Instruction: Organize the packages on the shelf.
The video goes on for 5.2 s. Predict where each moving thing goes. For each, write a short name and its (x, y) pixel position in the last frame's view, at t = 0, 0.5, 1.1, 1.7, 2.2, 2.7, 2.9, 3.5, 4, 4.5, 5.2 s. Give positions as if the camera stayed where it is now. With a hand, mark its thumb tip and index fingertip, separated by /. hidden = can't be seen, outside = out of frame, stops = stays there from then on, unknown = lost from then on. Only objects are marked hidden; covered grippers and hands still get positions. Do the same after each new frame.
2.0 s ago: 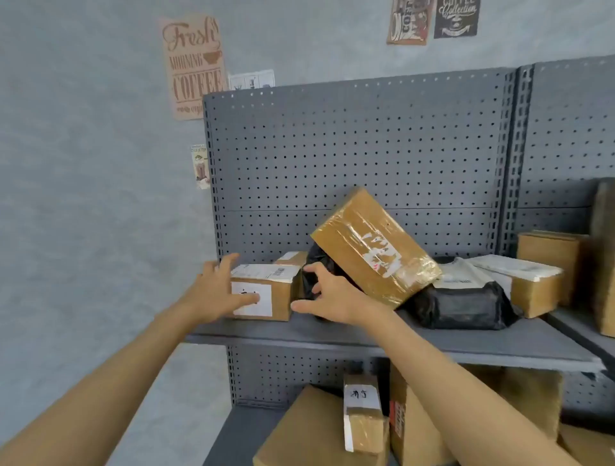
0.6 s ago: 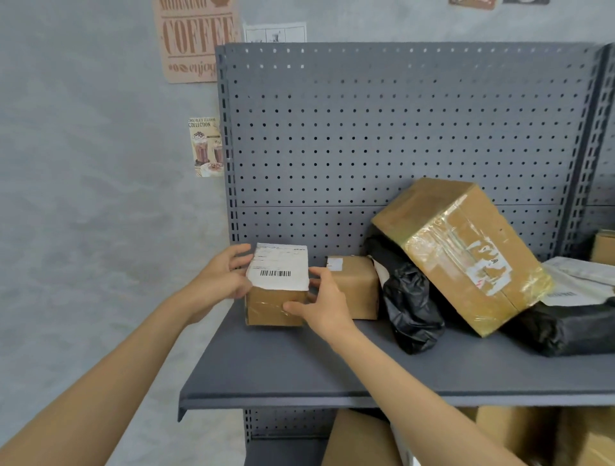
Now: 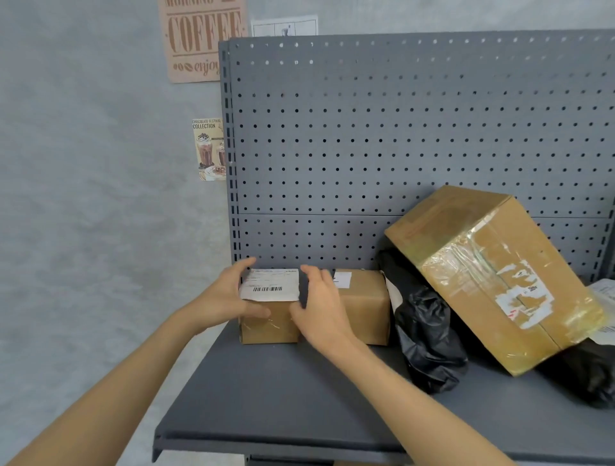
small cardboard box with flat shipping label: (363, 306) (359, 303) (376, 315) (366, 301) (356, 265) (345, 274) (343, 287) (327, 308) (334, 311) (329, 307) (329, 307)
black mailer bag with large white label: (423, 325) (423, 325) (423, 325) (423, 325) (423, 325) (423, 325) (423, 325) (423, 325) (423, 325) (449, 342) (453, 321)
large taped MAKEUP cardboard box: (494, 275) (494, 275) (494, 275) (494, 275) (494, 275) (494, 275) (494, 275) (494, 275) (494, 275) (525, 257) (556, 249)
left hand: (271, 312)/(258, 257) (311, 301)/(313, 262) (345, 344)/(326, 286) (327, 319)/(338, 273) (350, 302)/(324, 252) (331, 301)/(321, 253) (331, 301)/(318, 266) (308, 309)/(305, 285) (362, 304)/(356, 275) (452, 358)/(398, 313) (458, 333)/(439, 314)
right hand: (299, 299)/(301, 264) (324, 301)/(351, 281) (381, 284)/(387, 271) (364, 280)/(381, 259) (377, 266)/(376, 247) (358, 305)/(369, 256) (354, 307)/(360, 270) (350, 323)/(349, 288) (367, 291)/(388, 249) (413, 283)/(424, 253) (451, 281)/(467, 275)

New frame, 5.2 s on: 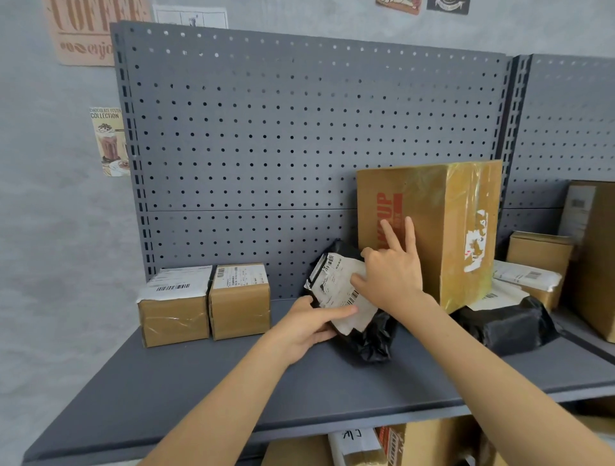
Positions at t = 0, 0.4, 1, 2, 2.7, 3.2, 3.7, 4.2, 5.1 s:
black mailer bag with large white label: (349, 302) (344, 299) (361, 284) (319, 256) (322, 312) (327, 318) stops
large taped MAKEUP cardboard box: (431, 233) (441, 232) (465, 232) (465, 232) (465, 232) (465, 232) (465, 232) (467, 233) (459, 231)
left hand: (356, 312)/(345, 298) (344, 305)/(332, 286) (364, 307)/(345, 270) (290, 291)/(281, 242) (304, 321)/(300, 287) (342, 293)/(326, 259) (466, 284)/(422, 240) (520, 251)/(454, 183) (452, 166)/(431, 169)
right hand: (353, 266)/(369, 261) (352, 270)/(361, 256) (378, 268)/(382, 255) (349, 279)/(358, 226) (339, 310)/(338, 277) (369, 291)/(381, 257) (503, 272)/(516, 246) (509, 267)/(528, 243) (497, 283)/(495, 259)

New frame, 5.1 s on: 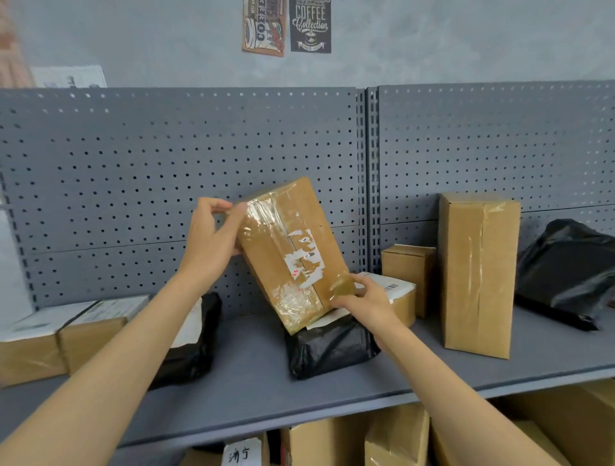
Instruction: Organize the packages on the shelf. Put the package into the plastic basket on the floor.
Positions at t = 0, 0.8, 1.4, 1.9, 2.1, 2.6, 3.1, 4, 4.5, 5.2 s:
large taped MAKEUP cardboard box: (293, 255) (234, 262) (248, 245) (328, 247) (351, 225) (519, 252) hidden hidden hidden hidden
left hand: (242, 202)/(232, 205) (139, 291)/(156, 262) (141, 229)/(177, 223) (246, 221)/(231, 211) (286, 201)/(286, 195) (496, 278)/(429, 140) unknown
right hand: (328, 301)/(342, 276) (298, 287)/(317, 256) (318, 272)/(337, 225) (379, 295)/(400, 233) (429, 253)/(422, 232) (565, 324)/outside unknown

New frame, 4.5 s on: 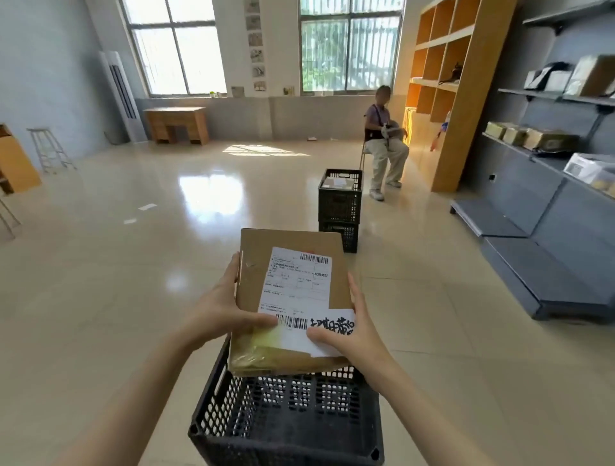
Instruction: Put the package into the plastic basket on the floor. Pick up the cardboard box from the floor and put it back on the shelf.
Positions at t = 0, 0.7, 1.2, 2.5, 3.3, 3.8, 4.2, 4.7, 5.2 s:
large taped MAKEUP cardboard box: (292, 301) (325, 357) (335, 385) (259, 364) hidden hidden hidden hidden hidden
left hand: (279, 323)/(249, 245) (318, 379)/(300, 342) (328, 406)/(311, 370) (99, 455)/(30, 458) unknown
right hand: (305, 333)/(346, 270) (327, 384)/(357, 355) (333, 409)/(362, 382) (134, 425)/(140, 367) outside outside outside outside outside

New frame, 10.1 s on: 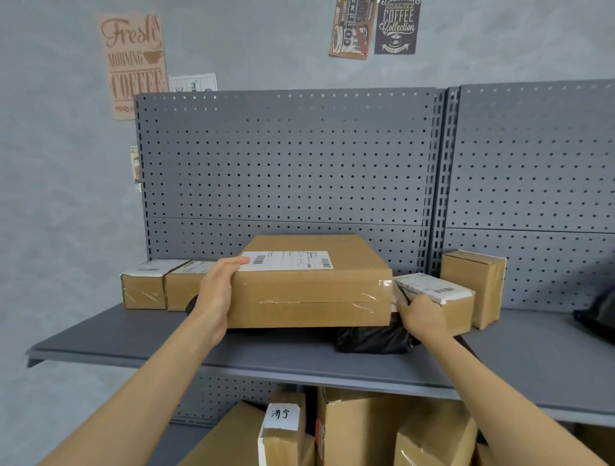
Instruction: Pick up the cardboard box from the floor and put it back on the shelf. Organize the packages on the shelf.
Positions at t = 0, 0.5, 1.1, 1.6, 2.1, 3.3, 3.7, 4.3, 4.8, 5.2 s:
large flat square cardboard box: (307, 282) (313, 253) (332, 306) (331, 319) stops
black mailer bag with torn label: (377, 334) (422, 269) (450, 266) (409, 238) (418, 235) (356, 276) stops
low cardboard box with white label top: (442, 302) (442, 302) (442, 302) (442, 302) (442, 302) (442, 303) (444, 302) (443, 287) (456, 293) (456, 293)
small plain cardboard box with white edge: (475, 286) (475, 286) (475, 286) (475, 286) (475, 286) (475, 286) (475, 286) (475, 286) (496, 288) (488, 290)
left hand: (235, 261)/(254, 257) (242, 243)/(251, 241) (276, 281)/(284, 280) (384, 242)/(350, 231) (409, 282)/(375, 224) (452, 244)/(455, 223) (448, 313)/(417, 297) (427, 306)/(409, 287) (483, 268)/(447, 245) (523, 269)/(504, 251)
right hand: (399, 297)/(402, 313) (456, 249)/(452, 269) (500, 259)/(489, 277) (461, 229)/(449, 251) (446, 251)/(439, 237) (461, 286)/(474, 279) (458, 306)/(458, 288) (460, 312)/(456, 287) (522, 266)/(523, 258) (516, 295)/(510, 292)

